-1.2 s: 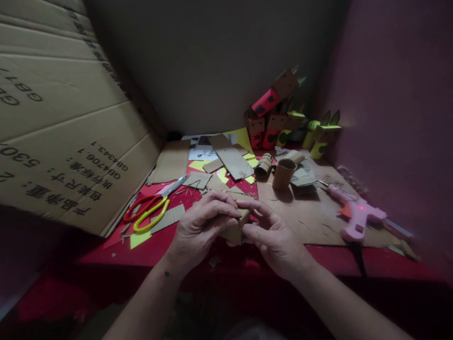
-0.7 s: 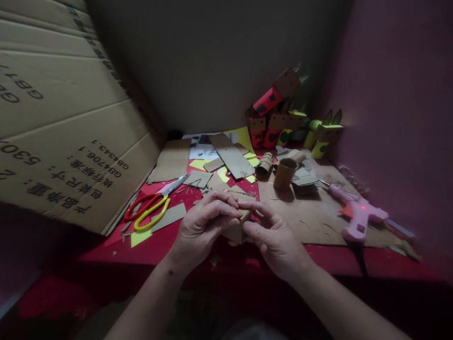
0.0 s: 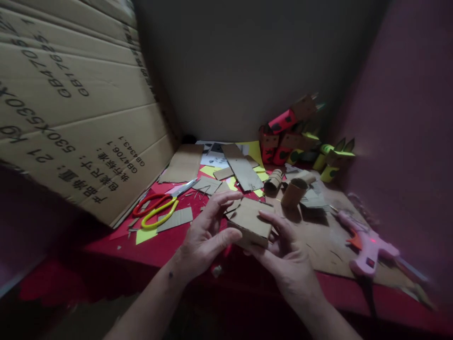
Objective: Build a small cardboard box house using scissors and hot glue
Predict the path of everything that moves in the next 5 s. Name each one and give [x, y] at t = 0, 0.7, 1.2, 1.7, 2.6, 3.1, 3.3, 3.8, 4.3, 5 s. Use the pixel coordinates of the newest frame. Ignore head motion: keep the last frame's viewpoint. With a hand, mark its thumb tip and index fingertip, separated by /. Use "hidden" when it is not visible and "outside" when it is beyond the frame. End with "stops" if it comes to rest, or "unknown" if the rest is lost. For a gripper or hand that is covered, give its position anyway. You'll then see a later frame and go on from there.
small cardboard box: [251, 225] [257, 230] [255, 231] [228, 238] [237, 258] [252, 246] [258, 232] [251, 213] [269, 190] [254, 187]
left hand: [241, 230]/[241, 198] [239, 239]/[241, 208] [256, 259]/[244, 209] [224, 238]/[219, 208] [229, 274]/[216, 224] [247, 270]/[235, 212] [254, 263]/[229, 196] [254, 235]/[245, 183] [266, 211]/[266, 165] [260, 197]/[247, 165]
right hand: [251, 248]/[264, 217] [274, 235]/[273, 207] [272, 229]/[263, 208] unknown

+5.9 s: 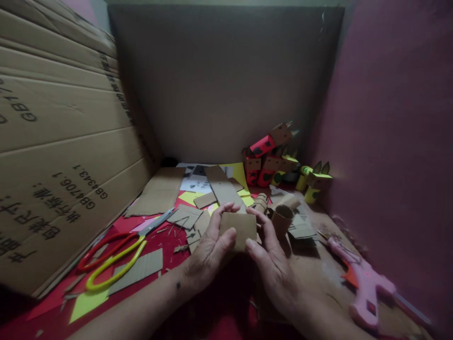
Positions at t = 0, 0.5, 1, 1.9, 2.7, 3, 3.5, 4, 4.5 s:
small cardboard box: [238, 234] [240, 242] [241, 238] [236, 238] [238, 234] [240, 236] [246, 243] [247, 238] [249, 239]
left hand: [234, 225]/[235, 206] [231, 228]/[243, 229] [238, 229]/[243, 211] [237, 238]/[239, 230] [237, 239]/[240, 245] [240, 243]/[244, 251] [247, 251]/[252, 258] [244, 254]/[245, 256] [244, 253]/[249, 256]
right hand: [249, 236]/[249, 210] [253, 233]/[243, 222] [252, 237]/[245, 219] [247, 239]/[248, 229] [239, 250]/[242, 242] [241, 253]/[243, 247] [255, 262]/[242, 250] [249, 250]/[243, 250] [249, 251]/[245, 253]

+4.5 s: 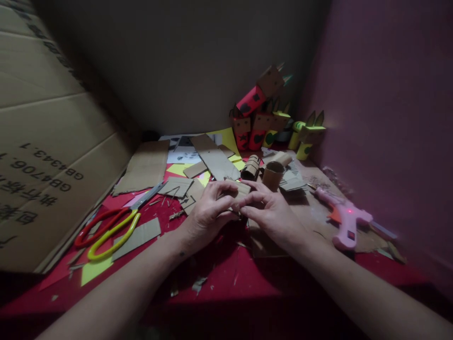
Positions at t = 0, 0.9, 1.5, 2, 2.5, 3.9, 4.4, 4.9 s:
small cardboard box: [239, 197] [240, 197] [240, 197] [241, 197] [241, 197] [239, 196] [229, 199] [232, 191]
right hand: [239, 208]/[235, 209] [237, 210]/[235, 205] [237, 212]/[234, 206] [237, 213]/[234, 206] [240, 214]/[234, 205] [236, 216]/[232, 207] [233, 214]/[236, 204] [243, 212]/[239, 204]

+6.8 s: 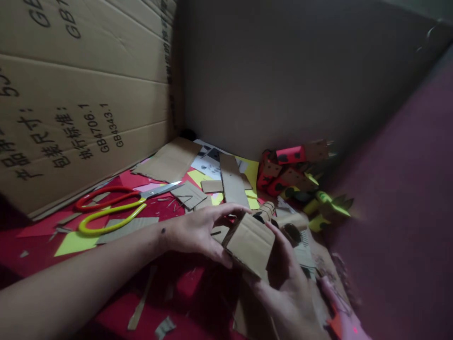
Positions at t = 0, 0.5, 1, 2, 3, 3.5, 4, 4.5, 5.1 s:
small cardboard box: [250, 245] [252, 236] [253, 256] [259, 261] [254, 268] [262, 269] [265, 270] [267, 270] [263, 267]
left hand: [233, 274]/[255, 215] [250, 269]/[253, 213] [239, 283]/[263, 217] [243, 286]/[260, 227] [242, 291]/[271, 233] [238, 286]/[274, 232] [245, 277]/[265, 230] [245, 274]/[260, 224] [247, 272]/[259, 220]
right hand: [246, 268]/[266, 222] [269, 240]/[262, 214] [272, 260]/[260, 238] [276, 247]/[268, 240] [265, 251]/[259, 234] [271, 259]/[265, 237] [254, 271]/[267, 241] [264, 279]/[272, 246] [256, 273]/[279, 233]

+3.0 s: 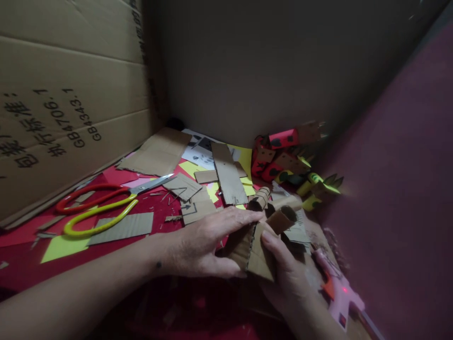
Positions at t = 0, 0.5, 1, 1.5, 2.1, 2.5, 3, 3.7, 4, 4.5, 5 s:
small cardboard box: [253, 250] [261, 250] [265, 250] [266, 250] [262, 248] [262, 249] [253, 250] stops
left hand: [243, 272]/[269, 216] [239, 268]/[271, 214] [245, 260]/[262, 213] [245, 257]/[257, 209] [246, 255]/[255, 205] [248, 255]/[257, 207] [249, 246]/[255, 203] [236, 228]/[249, 209] [233, 222]/[245, 220] [233, 213]/[235, 218] [232, 212]/[233, 213]
right hand: [262, 233]/[256, 218] [269, 240]/[262, 220] [253, 253]/[265, 224] [264, 259]/[270, 228] [256, 254]/[275, 215] [252, 250]/[266, 224] [266, 247]/[256, 220] [261, 246]/[256, 220] [250, 254]/[261, 221] stops

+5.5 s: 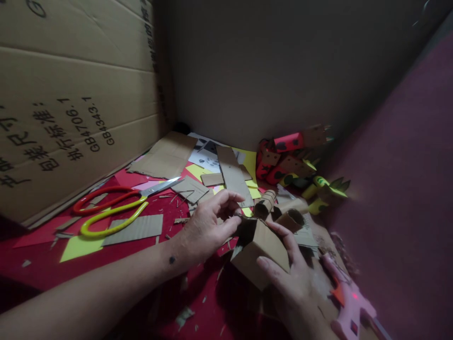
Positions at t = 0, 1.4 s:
small cardboard box: [259, 253] [283, 243]
left hand: [244, 217]/[245, 205] [251, 230]/[244, 224]
right hand: [258, 255]/[267, 224] [254, 264]/[262, 237]

